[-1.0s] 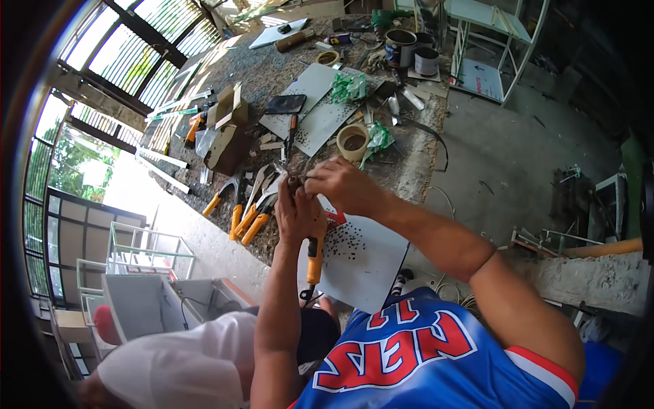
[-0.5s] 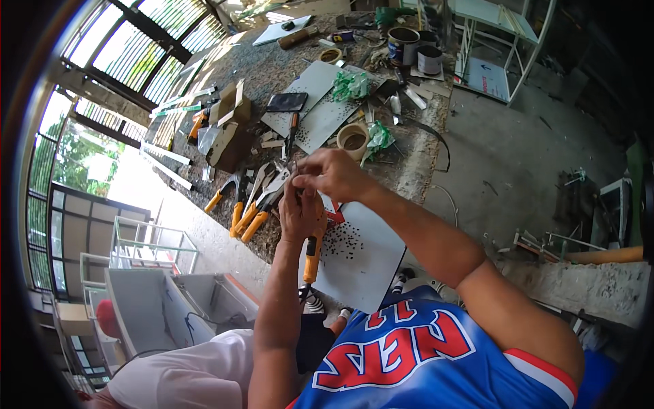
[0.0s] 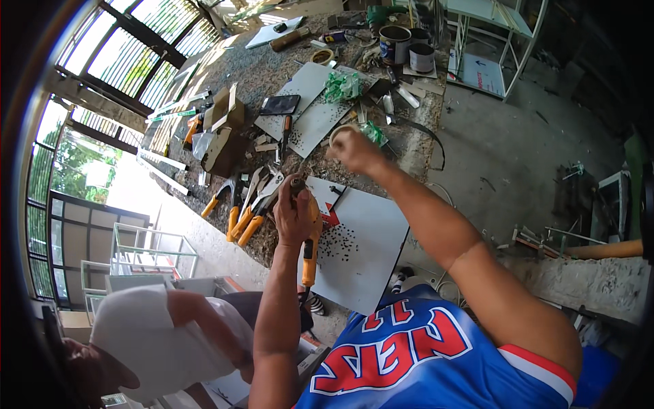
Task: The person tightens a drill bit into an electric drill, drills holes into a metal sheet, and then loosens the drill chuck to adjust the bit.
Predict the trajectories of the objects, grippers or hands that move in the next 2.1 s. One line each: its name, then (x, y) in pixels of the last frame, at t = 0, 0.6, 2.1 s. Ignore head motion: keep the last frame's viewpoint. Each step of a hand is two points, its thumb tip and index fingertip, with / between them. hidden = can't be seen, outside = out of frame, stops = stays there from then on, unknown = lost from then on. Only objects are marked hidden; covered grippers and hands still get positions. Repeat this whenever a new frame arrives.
right hand: (331, 150)/(339, 146) (399, 148)/(401, 144) (287, 172)/(286, 169)

